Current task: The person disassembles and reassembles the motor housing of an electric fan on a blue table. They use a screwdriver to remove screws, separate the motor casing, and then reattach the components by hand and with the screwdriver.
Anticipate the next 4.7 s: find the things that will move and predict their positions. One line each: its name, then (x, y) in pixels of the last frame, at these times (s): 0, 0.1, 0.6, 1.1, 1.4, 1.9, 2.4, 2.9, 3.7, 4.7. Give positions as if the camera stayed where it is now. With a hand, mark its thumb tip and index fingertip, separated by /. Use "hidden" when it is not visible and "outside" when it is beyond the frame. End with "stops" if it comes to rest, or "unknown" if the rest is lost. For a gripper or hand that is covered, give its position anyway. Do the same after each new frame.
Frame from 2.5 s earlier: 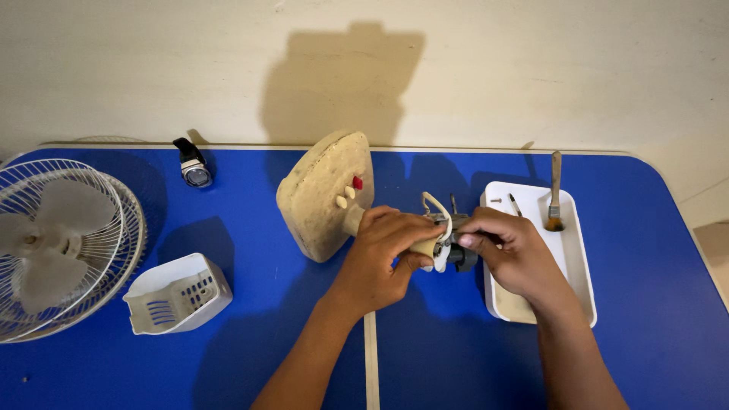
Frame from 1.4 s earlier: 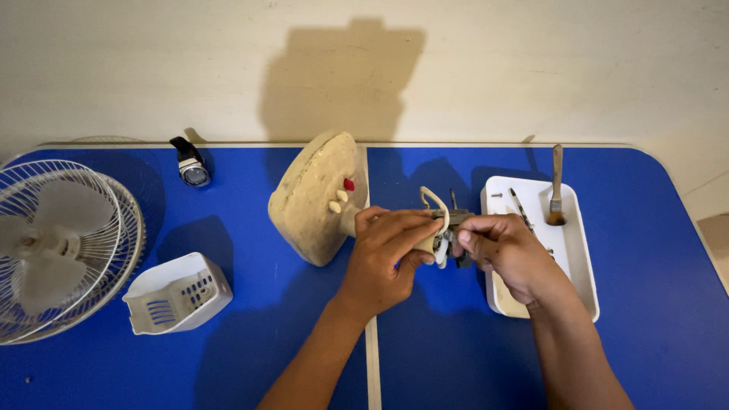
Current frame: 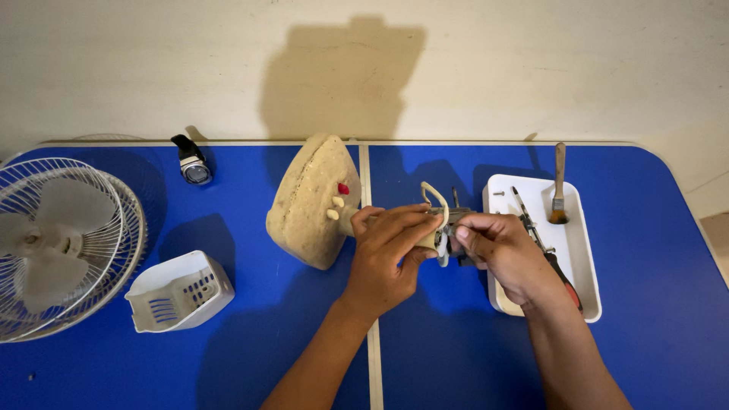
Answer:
cream fan base with neck: (319, 205) (319, 205) (316, 205) (314, 207) (311, 207) (313, 206) (312, 195) (315, 203) (341, 170) (348, 184)
gray fan motor: (458, 233) (458, 233) (459, 232) (459, 237) (457, 239) (459, 235) (456, 236) (453, 239) (458, 227) (458, 214)
left hand: (438, 250)/(440, 221) (439, 250)/(440, 221) (438, 246)/(437, 215) (438, 246)/(433, 210) (437, 244)/(432, 209) (436, 243)/(436, 209) (413, 251)/(424, 215) (421, 264)/(426, 238) (417, 231)/(415, 229) (507, 254)/(513, 242)
right hand: (457, 231)/(450, 240) (457, 231)/(450, 241) (455, 227)/(449, 240) (452, 225)/(446, 211) (451, 226)/(448, 209) (458, 224)/(454, 205) (469, 226)/(462, 214) (462, 249)/(456, 233) (467, 259)/(462, 246) (563, 247)/(559, 239)

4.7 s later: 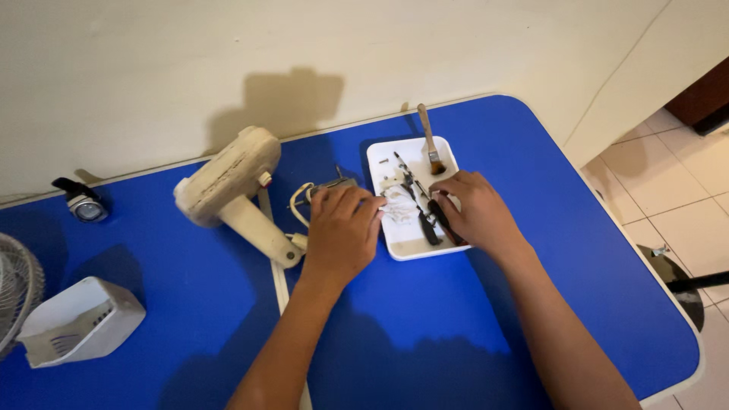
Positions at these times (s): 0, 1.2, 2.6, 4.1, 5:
red and black screwdriver: (440, 214) (440, 214) (440, 214) (447, 200) (466, 203)
left hand: (381, 215)/(382, 203) (392, 179)/(394, 182) (401, 186)/(404, 175) (428, 221)/(422, 213) (425, 187)/(430, 185)
right hand: (436, 198)/(433, 192) (452, 179)/(454, 172) (430, 203)/(435, 186) (440, 207)/(437, 195) (453, 199)/(457, 187)

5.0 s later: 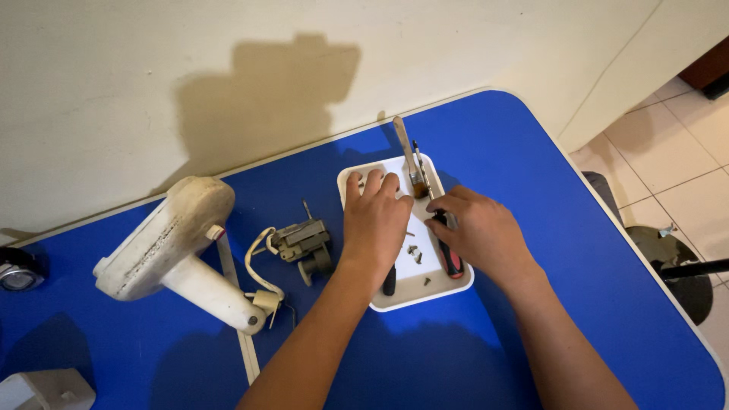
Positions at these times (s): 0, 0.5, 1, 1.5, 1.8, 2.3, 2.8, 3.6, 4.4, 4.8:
cream fan base with neck: (171, 248) (171, 248) (171, 248) (171, 248) (171, 248) (171, 248) (171, 248) (164, 230) (106, 256) (128, 255)
red and black screwdriver: (444, 233) (445, 241) (430, 242) stops
small screw: hidden hidden (401, 214) (324, 276) (292, 306) (297, 300) (292, 298) (292, 303) (296, 297) hidden
left hand: (398, 212)/(405, 207) (396, 216)/(398, 211) (403, 220)/(399, 209) (320, 283)/(317, 277) (287, 309)/(284, 305) (278, 317)/(272, 310) (273, 316)/(266, 310) (272, 318)/(253, 278) (244, 312)/(216, 282) (267, 306)/(242, 274)
right hand: (430, 225)/(434, 211) (428, 227)/(432, 213) (424, 221)/(423, 208) (365, 269)/(361, 256) (324, 301)/(317, 289) (315, 295)/(311, 290) (309, 292)/(307, 284) (296, 312)/(299, 298) (301, 306)/(301, 294) (286, 322)/(288, 310)

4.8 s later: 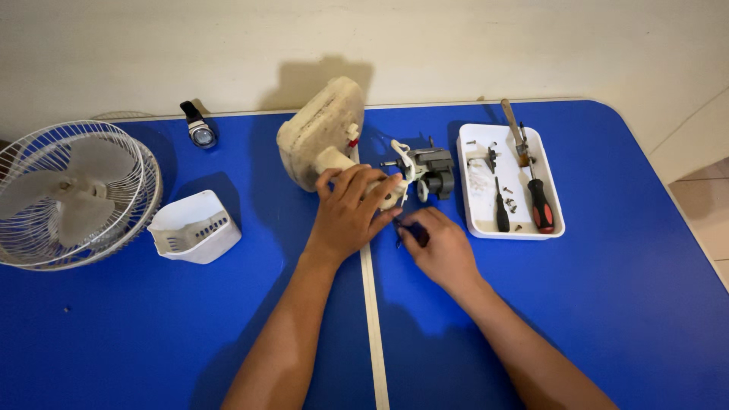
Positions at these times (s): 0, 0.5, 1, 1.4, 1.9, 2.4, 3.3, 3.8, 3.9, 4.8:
bent metal link: (399, 231) (405, 231) (421, 218) (423, 217) (432, 213) (434, 212) (422, 199) (431, 207) (432, 207) (437, 203)
left hand: (400, 210)/(395, 175) (397, 210)/(394, 175) (401, 225)/(401, 186) (403, 225)/(402, 192) (425, 233)/(424, 228) (429, 227)/(429, 223) (410, 200)/(404, 198) (416, 212)/(413, 207) (419, 212)/(418, 206) (424, 209)/(423, 202)
right hand: (402, 234)/(405, 224) (406, 232)/(410, 223) (422, 216)/(423, 206) (425, 213)/(426, 205) (432, 204)/(436, 196) (435, 204)/(436, 199) (438, 207)/(441, 197) (447, 202)/(452, 196) (449, 202)/(452, 195) (454, 200)/(454, 193)

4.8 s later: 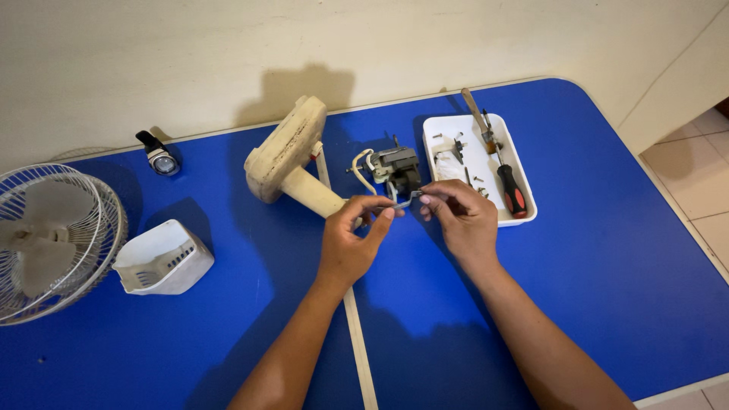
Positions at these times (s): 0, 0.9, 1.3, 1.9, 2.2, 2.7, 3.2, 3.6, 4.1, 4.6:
bent metal link: (407, 203) (407, 201) (405, 201) (405, 201) (406, 202) (412, 202) (415, 216) (409, 233) (407, 231) (404, 214)
left hand: (392, 211)/(391, 204) (392, 207)/(392, 199) (392, 208)/(391, 202) (392, 208)/(390, 202) (394, 211)/(392, 205) (397, 218)/(397, 208) (408, 240)/(403, 230) (399, 217)/(395, 204) (402, 219)/(398, 209) (395, 209)/(389, 204)
right hand: (425, 198)/(424, 191) (421, 201)/(421, 189) (423, 200)/(424, 187) (421, 200)/(421, 188) (422, 198)/(421, 187) (425, 196)/(434, 177) (422, 204)/(415, 201) (417, 215)/(418, 207) (412, 214)/(423, 206) (404, 219)/(403, 202)

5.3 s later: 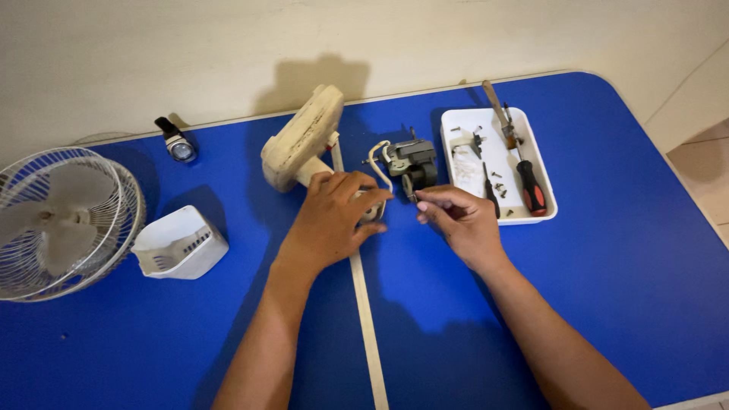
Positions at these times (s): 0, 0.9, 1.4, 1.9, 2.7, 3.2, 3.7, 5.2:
cream fan base with neck: (304, 145) (285, 170) (275, 181) (331, 196) (316, 189) (303, 190) (297, 190) (307, 188)
gray fan motor: (412, 161) (412, 161) (410, 176) (415, 190) stops
bent metal link: (415, 198) (415, 193) (391, 167) (376, 137) (341, 138) (336, 137) (329, 137) (320, 136)
left hand: (382, 234)/(387, 199) (381, 207)/(366, 155) (367, 199)/(349, 145) (341, 171)/(346, 133) (308, 167)/(326, 138) (309, 166)/(329, 139) (303, 163)/(327, 138) (293, 162)/(317, 127)
right hand: (422, 209)/(419, 195) (422, 206)/(418, 193) (411, 168)/(399, 156) (406, 146)/(390, 137) (380, 140)/(353, 134) (360, 144)/(345, 132) (349, 150)/(340, 138) (340, 155)/(330, 140)

